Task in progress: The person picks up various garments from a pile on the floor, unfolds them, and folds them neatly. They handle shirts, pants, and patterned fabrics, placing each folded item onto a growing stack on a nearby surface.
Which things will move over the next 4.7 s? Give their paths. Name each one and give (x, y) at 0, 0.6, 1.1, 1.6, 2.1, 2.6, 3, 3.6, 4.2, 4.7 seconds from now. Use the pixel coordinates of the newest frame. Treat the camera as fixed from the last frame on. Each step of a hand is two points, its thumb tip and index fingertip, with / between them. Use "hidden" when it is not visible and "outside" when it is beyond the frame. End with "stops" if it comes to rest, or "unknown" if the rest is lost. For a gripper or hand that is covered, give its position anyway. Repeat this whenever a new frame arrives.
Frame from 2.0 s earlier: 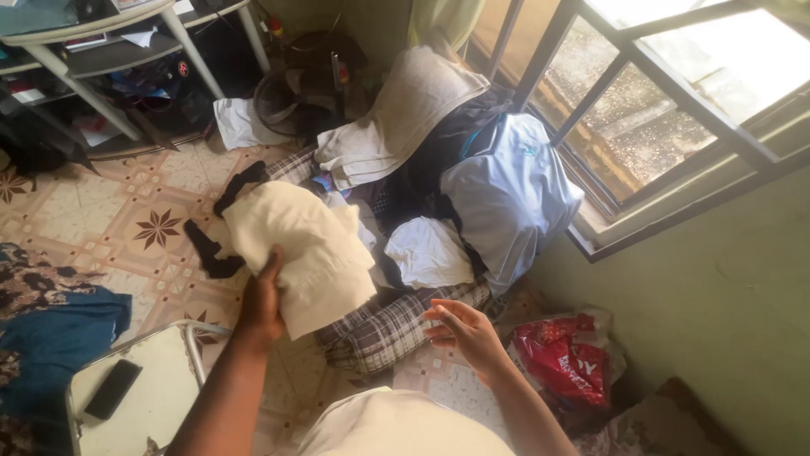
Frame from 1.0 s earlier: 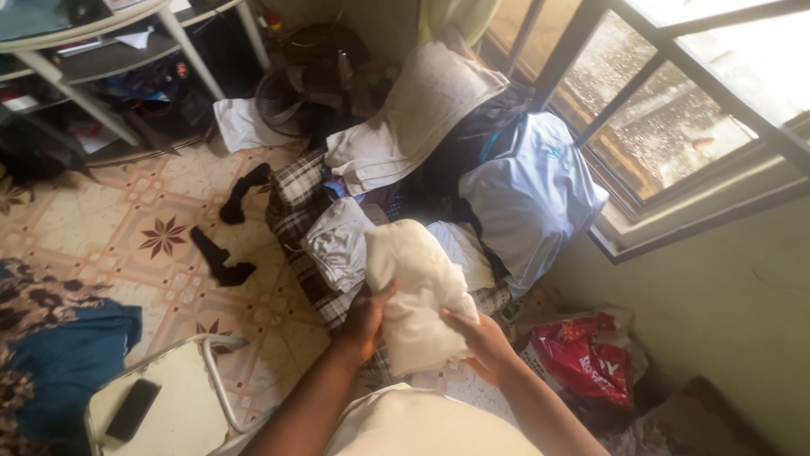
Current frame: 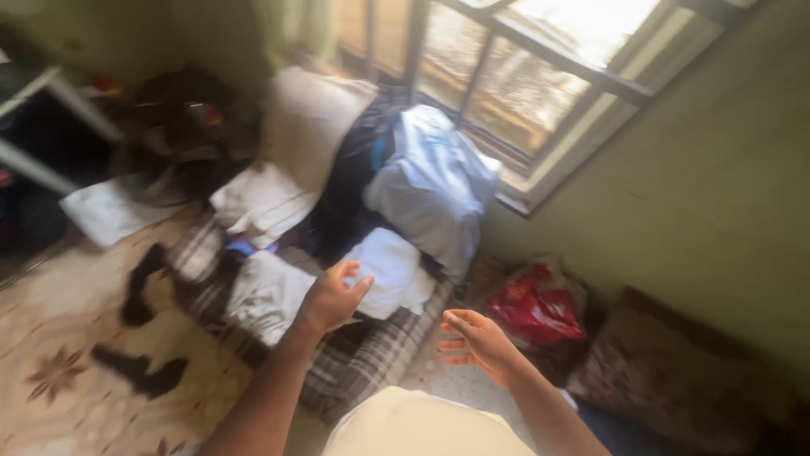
left hand: (372, 279)/(357, 263) (501, 327)/(498, 306) (640, 422)/(636, 405) outside outside/(727, 445) outside outside outside outside outside
right hand: (450, 316)/(444, 317) (556, 366)/(542, 360) outside outside outside outside outside outside outside outside

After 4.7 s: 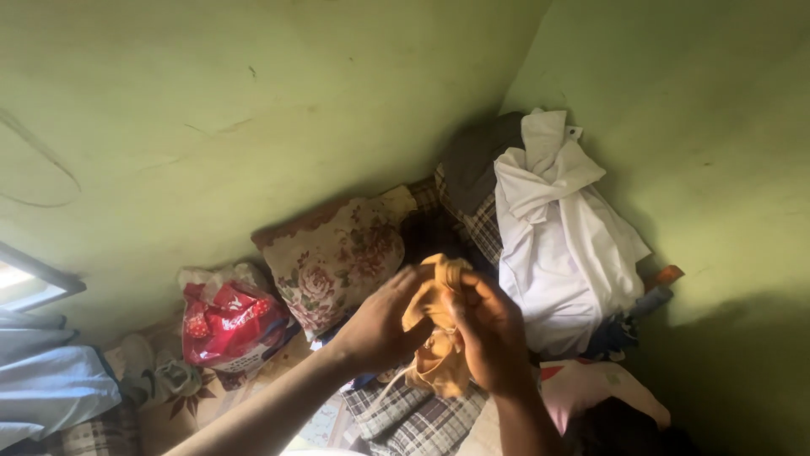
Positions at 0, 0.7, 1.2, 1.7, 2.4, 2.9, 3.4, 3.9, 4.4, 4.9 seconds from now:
mustard-brown garment: (439, 323) (284, 332) (158, 375) outside outside outside outside outside outside outside
left hand: (429, 318)/(435, 267) (224, 267)/(248, 222) outside unknown
right hand: (451, 296)/(444, 279) (355, 312)/(351, 305) (226, 263)/(232, 260) outside unknown

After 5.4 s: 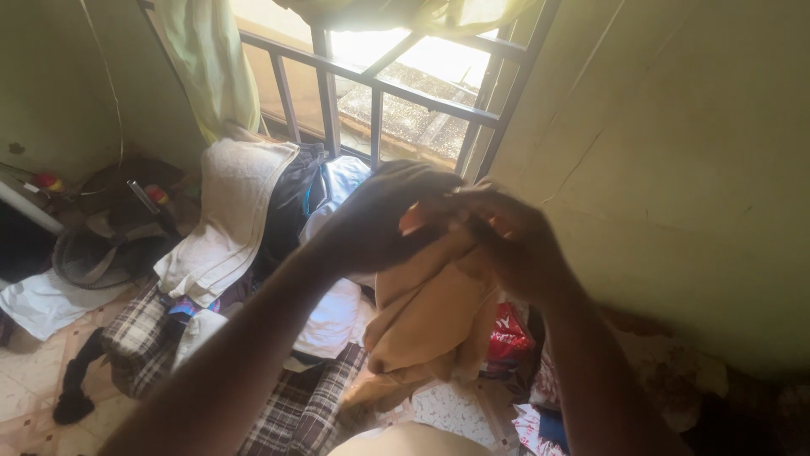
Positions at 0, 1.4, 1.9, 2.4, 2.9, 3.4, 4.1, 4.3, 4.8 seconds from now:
mustard-brown garment: (428, 310) (404, 280) (426, 288) (398, 279) (412, 302) (438, 319) (408, 317) (392, 319) (454, 277)
left hand: (452, 223)/(455, 196) (427, 165)/(432, 145) (490, 199)/(476, 126) (437, 121)/(444, 107) (356, 198)/(377, 232) (398, 310)/(411, 287) (350, 235)/(388, 239) (338, 218)/(386, 232) (313, 263)/(338, 268)
right hand: (466, 217)/(452, 202) (471, 248)/(470, 239) (523, 243)/(503, 241) (433, 299)/(421, 282) (501, 230)/(447, 235) (483, 223)/(458, 241) (442, 293)/(420, 293) (438, 302)/(421, 299) (526, 247)/(496, 244)

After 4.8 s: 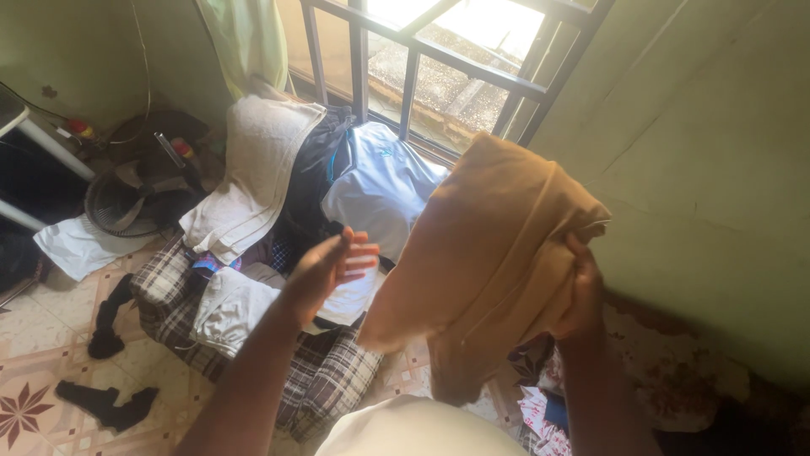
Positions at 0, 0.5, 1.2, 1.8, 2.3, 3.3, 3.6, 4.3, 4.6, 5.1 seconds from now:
mustard-brown garment: (487, 260) (475, 240) (450, 282) (481, 296) (463, 333) (284, 365) (247, 369) (248, 308) (271, 298) (316, 235)
left hand: (342, 232)/(367, 237) (390, 287)/(422, 310) (409, 288)/(438, 280) (449, 334)/(473, 310) (363, 369)/(410, 334) (238, 377)/(256, 344) (192, 372)/(211, 349) (200, 316)/(201, 307) (215, 316)/(231, 312) (220, 341)/(243, 328)
right hand: (572, 238)/(539, 230) (537, 246)/(502, 233) (521, 284)/(493, 274) (551, 288)/(519, 279) (508, 318)/(490, 305) (313, 343)/(309, 326) (273, 334)/(273, 327) (268, 268)/(262, 274) (287, 249)/(280, 261) (329, 204)/(326, 212)

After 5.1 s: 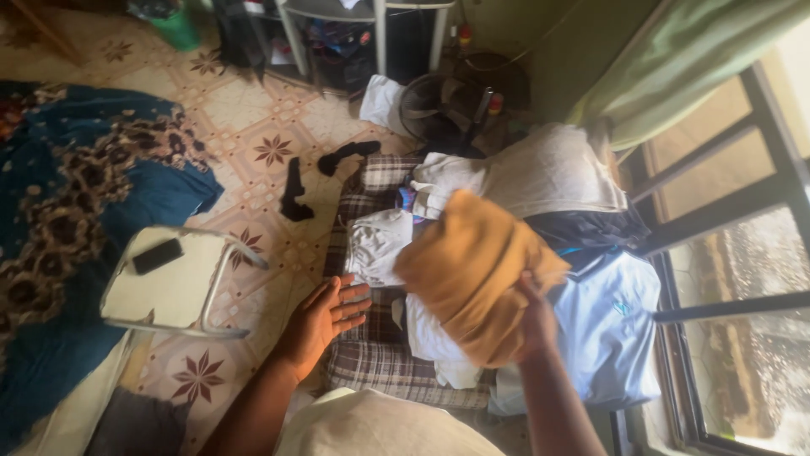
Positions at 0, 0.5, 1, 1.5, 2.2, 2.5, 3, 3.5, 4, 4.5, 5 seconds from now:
mustard-brown garment: (478, 276) (556, 210) (499, 222) (449, 263) (438, 266) (383, 281) (322, 271) (364, 264) (364, 287) (364, 287) hidden
left hand: (333, 278)/(355, 279) (320, 282)/(343, 279) (326, 274)/(349, 273) (376, 265)/(376, 247) (396, 265)/(399, 264) (341, 281)/(340, 277) (277, 286)/(254, 271) (267, 260)/(264, 228) (305, 292)/(310, 263) (404, 383)/(417, 362) outside
right hand: (522, 272)/(508, 268) (603, 224)/(582, 210) (543, 228)/(529, 221) (485, 262)/(467, 264) (466, 267)/(442, 267) (416, 272)/(394, 278) (355, 274)/(339, 274) (400, 287)/(397, 279) (421, 354)/(410, 347) outside outside

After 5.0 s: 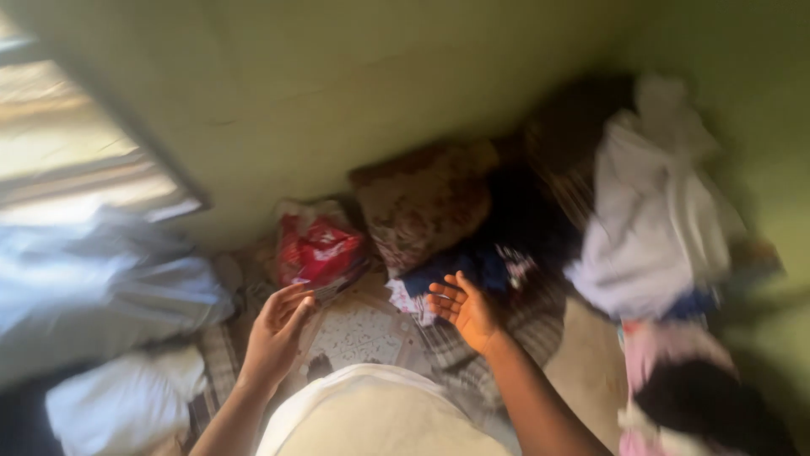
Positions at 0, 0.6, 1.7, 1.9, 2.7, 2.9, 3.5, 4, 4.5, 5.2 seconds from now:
black garment with green-blue stripe: (709, 405) (709, 405) (709, 405) (709, 405) (709, 405) (709, 405) outside outside outside outside
left hand: (308, 304)/(305, 289) (485, 278)/(490, 267) (619, 251)/(619, 257) (597, 234)/(599, 236) (622, 273)/(620, 272) (629, 294)/(630, 293) (622, 302)/(620, 298) (621, 304)/(618, 301) (636, 306)/(631, 303) (727, 326)/(723, 316)
right hand: (459, 277)/(445, 284) (600, 379)/(581, 372) (686, 332)/(665, 327) (694, 319)/(674, 314) (749, 381)/(738, 378) (798, 431)/(791, 432) (789, 431)/outside outside outside outside

